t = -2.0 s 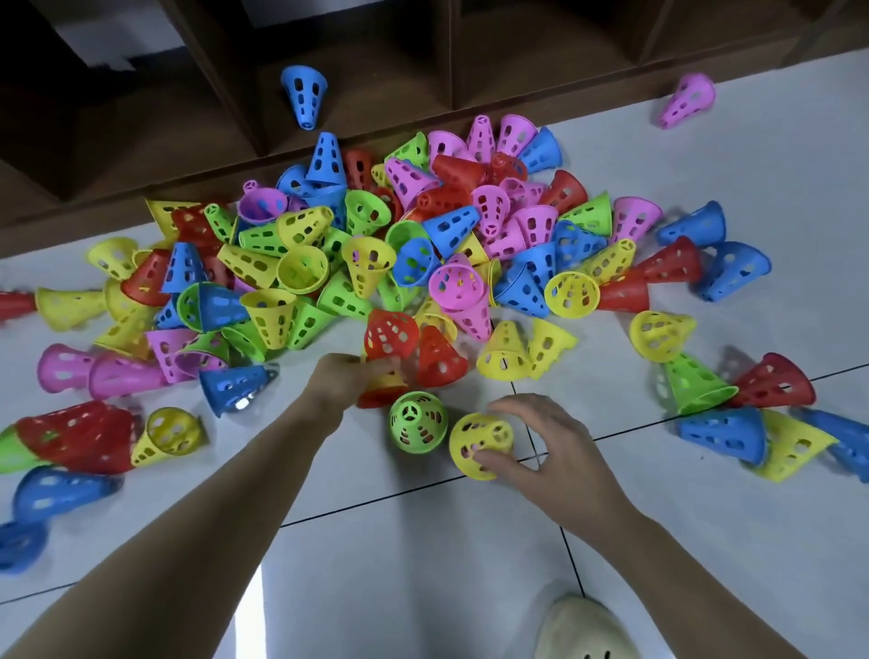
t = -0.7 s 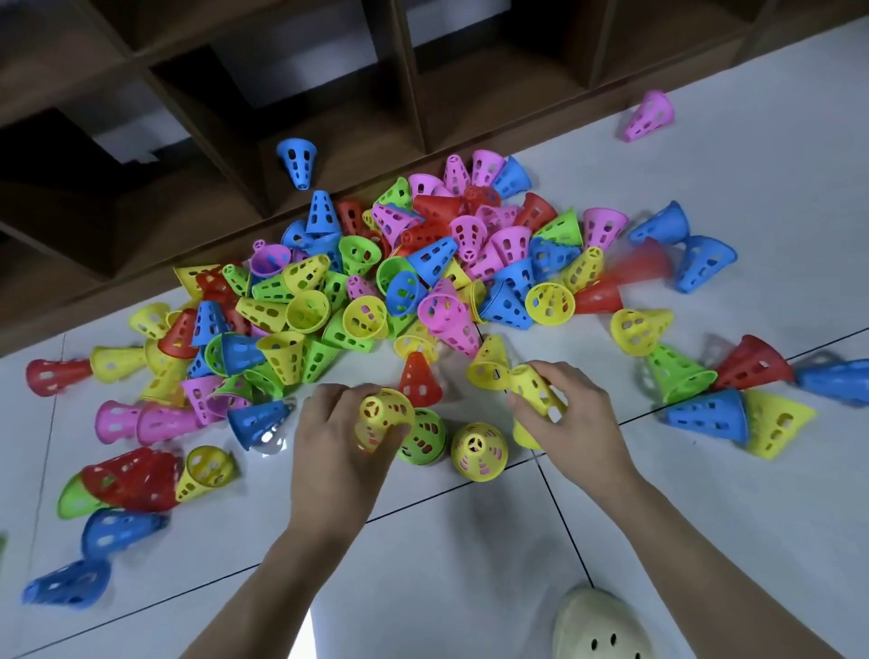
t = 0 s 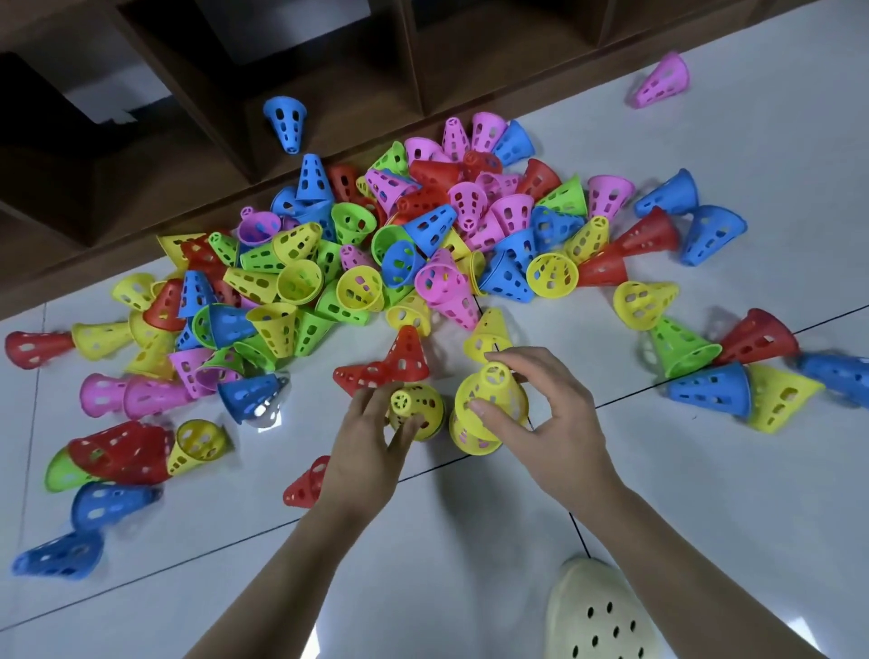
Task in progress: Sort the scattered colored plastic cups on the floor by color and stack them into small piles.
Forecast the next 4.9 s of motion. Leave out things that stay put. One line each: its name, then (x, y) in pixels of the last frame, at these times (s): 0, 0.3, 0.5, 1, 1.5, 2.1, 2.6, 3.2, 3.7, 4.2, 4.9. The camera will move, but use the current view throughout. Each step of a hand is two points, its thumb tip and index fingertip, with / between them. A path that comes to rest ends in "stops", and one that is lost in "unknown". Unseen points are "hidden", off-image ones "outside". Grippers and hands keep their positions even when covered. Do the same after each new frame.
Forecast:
yellow perforated cup: (492, 397) (464, 417) (457, 420) (468, 427) (469, 422) (471, 423) (471, 423) hidden hidden hidden hidden
red perforated cup: (307, 485) (307, 485) (307, 485) (302, 558) (366, 408) (409, 405) (415, 408) (415, 408) (415, 408) hidden hidden
yellow perforated cup: (487, 337) (487, 337) (487, 337) (487, 337) (487, 337) (484, 343) (481, 351) (478, 423) stops
red perforated cup: (361, 378) (361, 378) (361, 378) (361, 378) (361, 378) (361, 378) (361, 378) (368, 386) (350, 362) (412, 406) (422, 405)
left hand: (418, 417)/(406, 385) (384, 451)/(367, 407) (329, 481)/(315, 457) (323, 527)/(284, 536) (398, 389)/(375, 367) (415, 411)/(406, 382) (378, 418)/(380, 406) (375, 354)/(369, 382) (372, 366)/(359, 361) (422, 427)/(401, 389) (351, 420)/(374, 387)
right hand: (477, 400)/(487, 363) (449, 425)/(456, 386) (442, 428)/(446, 391) (459, 437)/(463, 410) (457, 438)/(468, 393) (461, 312)/(501, 318) (470, 353)/(485, 331) (471, 436)/(481, 393) (466, 443)/(469, 404) (478, 320)/(489, 303) (444, 318)/(464, 290)

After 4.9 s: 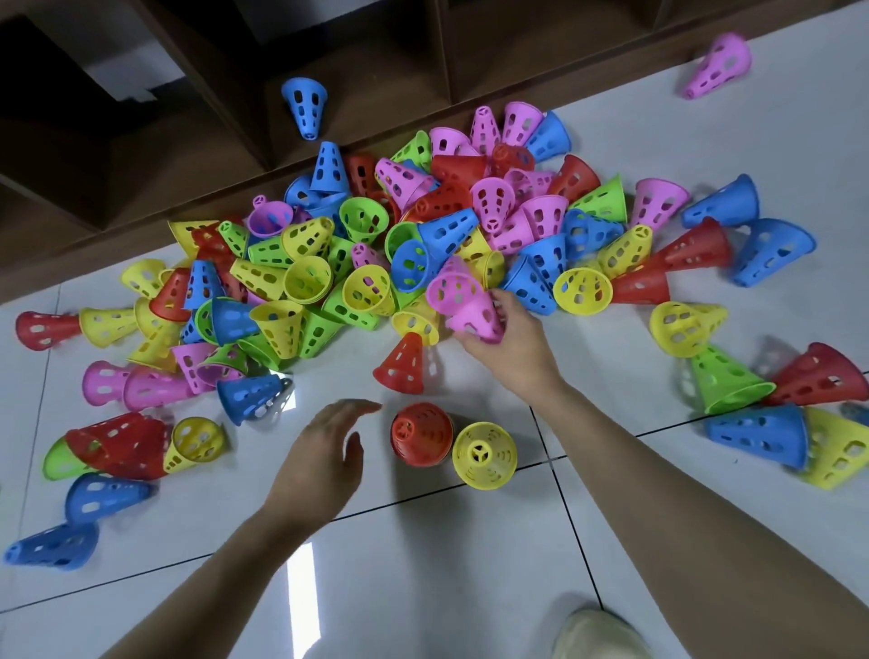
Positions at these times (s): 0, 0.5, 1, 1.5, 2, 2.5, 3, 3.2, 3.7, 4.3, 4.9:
red perforated cup: (402, 365) (404, 351) (354, 397) (385, 411) (416, 433) (419, 434) (419, 434) (419, 434) (419, 434) (419, 434) hidden
pink perforated cup: (475, 314) (555, 385) (491, 453) (486, 456) (484, 458) (480, 464) stops
pink perforated cup: (451, 288) (451, 288) (451, 288) (451, 288) (451, 288) (451, 288) (451, 288) (510, 306) (477, 350) (429, 426) (421, 501)
yellow perforated cup: (582, 291) (582, 291) (582, 291) (582, 291) (582, 291) (582, 291) (582, 291) (582, 289) (574, 334) (555, 380) (503, 450)
left hand: (350, 439)/(376, 404) (421, 369)/(383, 347) (376, 419)/(339, 408) (424, 460)/(378, 397) (447, 465)/(404, 411) (390, 462)/(377, 396) (456, 298)/(455, 306) (479, 292)/(473, 312) (469, 365)/(439, 365) (419, 376)/(406, 347) (419, 460)/(412, 406)
right hand: (458, 334)/(481, 303) (530, 402)/(563, 384) (476, 495)/(502, 444) (470, 485)/(478, 440) (476, 489)/(483, 438) (525, 472)/(540, 385) (585, 342)/(609, 295) (571, 291)/(591, 258) (561, 353)/(596, 322) (536, 392)/(548, 401) (492, 473)/(507, 428)

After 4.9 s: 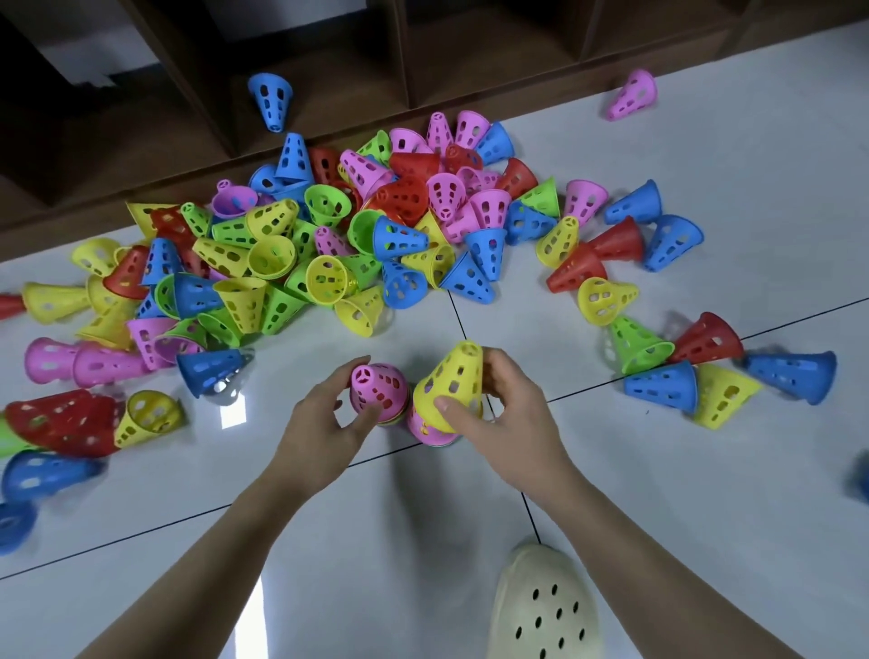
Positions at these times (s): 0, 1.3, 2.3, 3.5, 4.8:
pink perforated cup: (379, 391) (385, 350) (385, 350) hidden hidden
yellow perforated cup: (451, 387) (436, 411) (436, 411) hidden hidden
yellow perforated cup: (327, 279) (340, 314) (370, 386) (373, 386) hidden
yellow perforated cup: (360, 311) (360, 311) (360, 311) (318, 344) (384, 398)
blue perforated cup: (467, 279) (467, 279) (452, 291) (439, 407) (436, 417)
left hand: (378, 407)/(372, 362) (359, 329)/(321, 304) (390, 405)/(368, 362) (342, 358)/(314, 343) (316, 349)/(317, 336)
right hand: (441, 402)/(454, 367) (497, 326)/(506, 314) (438, 304)/(468, 298) (430, 433)/(437, 388) (455, 385)/(458, 346)

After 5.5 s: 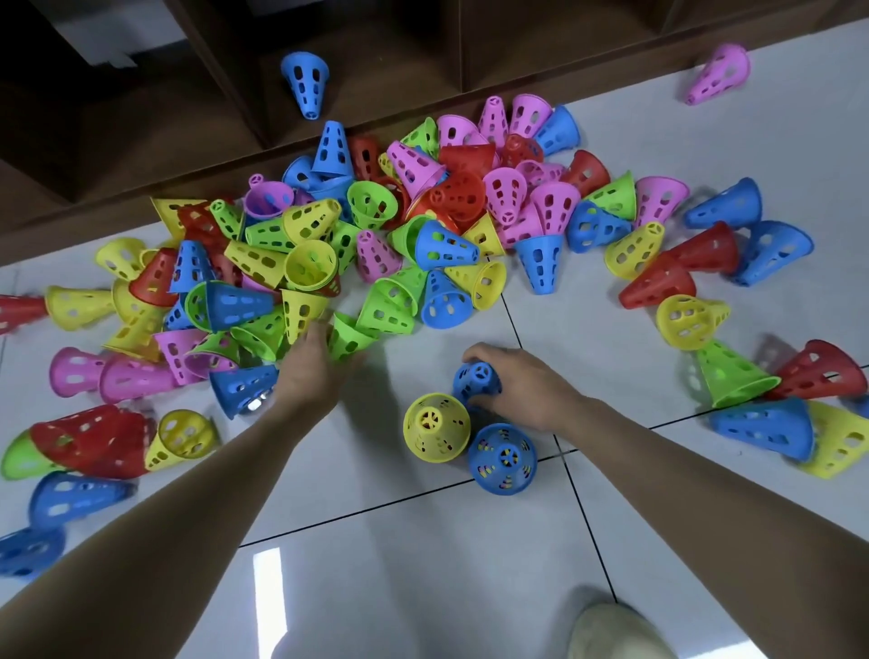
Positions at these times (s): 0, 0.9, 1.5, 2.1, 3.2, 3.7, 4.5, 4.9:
blue perforated cup: (477, 382) (508, 471) stops
green perforated cup: (348, 337) (414, 427) (444, 427) (434, 423) hidden hidden hidden hidden
green perforated cup: (386, 311) (386, 311) (386, 311) (404, 358) (441, 426) stops
blue perforated cup: (766, 427) (766, 427) (766, 427) (766, 427) (766, 427) (766, 427) (757, 448) (753, 457)
yellow perforated cup: (835, 438) (835, 438) (835, 438) (835, 438) (835, 438) (840, 442) (808, 449) (807, 446)
left hand: (366, 353)/(327, 322) (433, 444)/(406, 401) (465, 454)/(443, 396) (417, 381)/(388, 325) (481, 464)/(471, 397) (669, 431)/(644, 388) (755, 477)/(767, 406) (781, 494)/(769, 415)
right hand: (473, 400)/(467, 364) (487, 500)/(495, 455) (506, 522)/(513, 430) (574, 504)/(587, 439) (661, 458)/(665, 434) (850, 461)/outside (831, 450)/(860, 442) (828, 442)/outside

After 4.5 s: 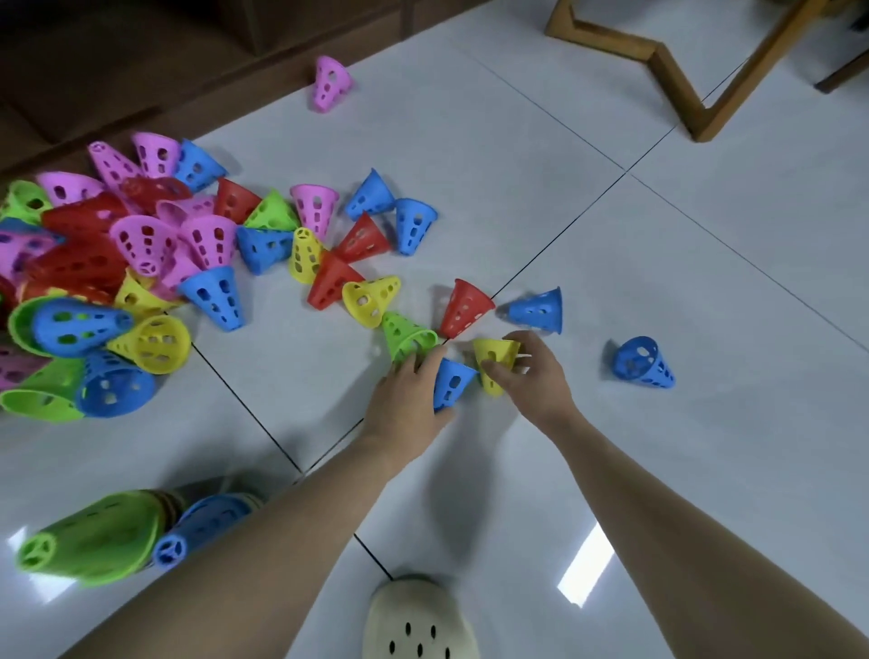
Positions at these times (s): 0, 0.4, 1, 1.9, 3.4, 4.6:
blue perforated cup: (452, 383) (426, 400) (120, 536) (213, 537) stops
yellow perforated cup: (496, 363) (482, 365) (289, 377) (42, 531) (113, 539) (113, 539)
red perforated cup: (464, 307) (464, 307) (464, 307) (464, 307) (483, 383) (421, 417)
blue perforated cup: (641, 361) (641, 361) (641, 361) (641, 361) (641, 361) (519, 392)
left hand: (452, 408)/(440, 348) (441, 421)/(408, 364) (78, 611)/(54, 524) (107, 658)/(101, 624) (473, 424)/(460, 370) (425, 443)/(417, 433)
right hand: (485, 362)/(503, 346) (467, 361)/(498, 340) (272, 386)/(278, 363) outside (640, 404)/(687, 362) (511, 401)/(515, 415)

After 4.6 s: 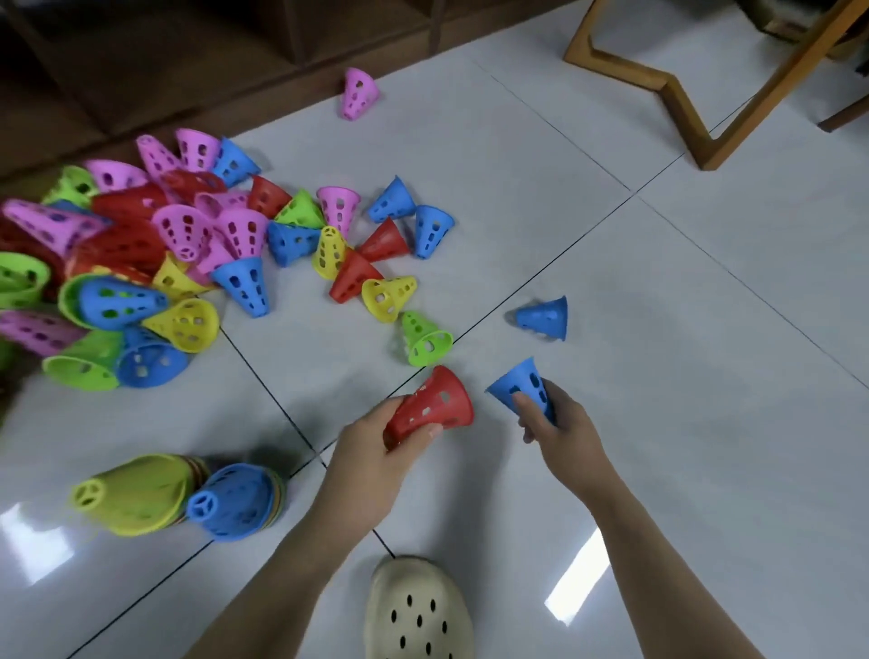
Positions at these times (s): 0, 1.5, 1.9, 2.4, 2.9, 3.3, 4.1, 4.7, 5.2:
red perforated cup: (432, 405) (147, 493) (147, 493) (147, 493) (147, 493) (147, 493) hidden hidden hidden
blue perforated cup: (523, 390) (242, 502) (242, 502) (242, 502) (242, 502) hidden hidden hidden hidden
blue perforated cup: (543, 318) (543, 318) (536, 320) (573, 329) (470, 331) (238, 473) (234, 510) (244, 499) (244, 499)
green perforated cup: (424, 338) (424, 338) (424, 338) (417, 350) (330, 365) outside (136, 492) stops
left hand: (436, 427)/(429, 418) (115, 435)/(121, 423) (316, 364)/(318, 326) (437, 365)/(434, 336) (351, 355)/(339, 339) (4, 392)/(8, 367) (131, 504)/(95, 491) unknown
right hand: (515, 396)/(518, 410) (350, 373)/(358, 357) (516, 334)/(547, 296) (573, 352)/(589, 316) (457, 322)/(456, 329) (202, 490)/(220, 439) (209, 545)/(207, 490) (17, 361)/(28, 301) outside

